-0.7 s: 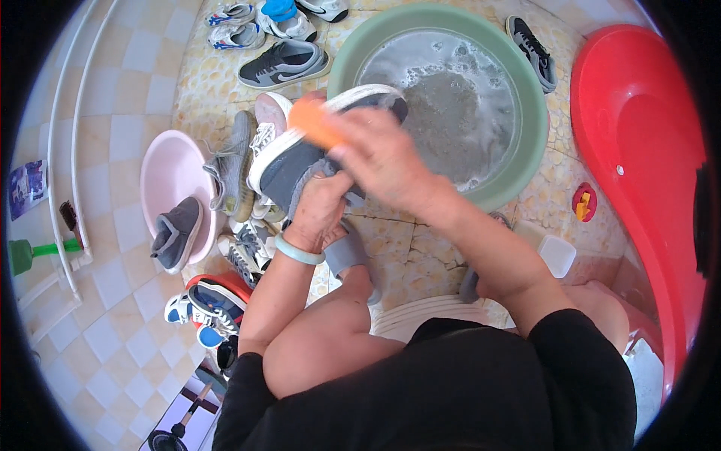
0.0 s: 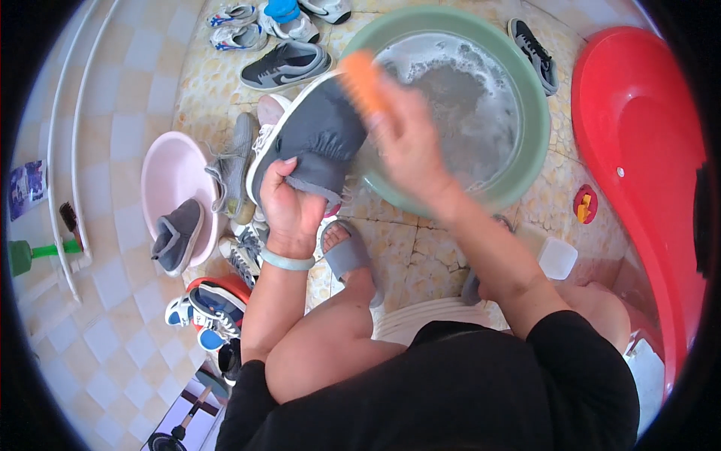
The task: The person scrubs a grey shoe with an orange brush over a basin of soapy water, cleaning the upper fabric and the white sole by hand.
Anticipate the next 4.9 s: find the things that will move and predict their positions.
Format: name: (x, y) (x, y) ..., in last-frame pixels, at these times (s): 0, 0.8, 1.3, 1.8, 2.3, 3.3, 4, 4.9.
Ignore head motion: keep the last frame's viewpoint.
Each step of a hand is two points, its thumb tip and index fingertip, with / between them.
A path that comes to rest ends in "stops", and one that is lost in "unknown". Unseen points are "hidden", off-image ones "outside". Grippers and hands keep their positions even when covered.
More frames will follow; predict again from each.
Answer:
grey slip-on shoe with white sole: (314, 135) (317, 131) (338, 124) (335, 134) (326, 146) (336, 144) (367, 122) (274, 141)
orange scrub brush: (364, 86) (306, 160) (299, 156) (418, 68) (343, 122) (372, 85) (425, 126) (418, 81)
left hand: (290, 160)/(308, 129) (254, 148)/(301, 122) (247, 152)/(299, 120) (287, 139)/(319, 126) (306, 167)/(314, 149) (303, 160)/(315, 136) (339, 133)/(352, 111) (238, 157)/(257, 146)
right hand: (379, 114)/(379, 83) (332, 179)/(314, 154) (326, 175)/(306, 154) (423, 85)/(420, 66) (360, 150)/(351, 120) (383, 105)/(378, 86) (445, 102)/(419, 88) (414, 85)/(411, 84)

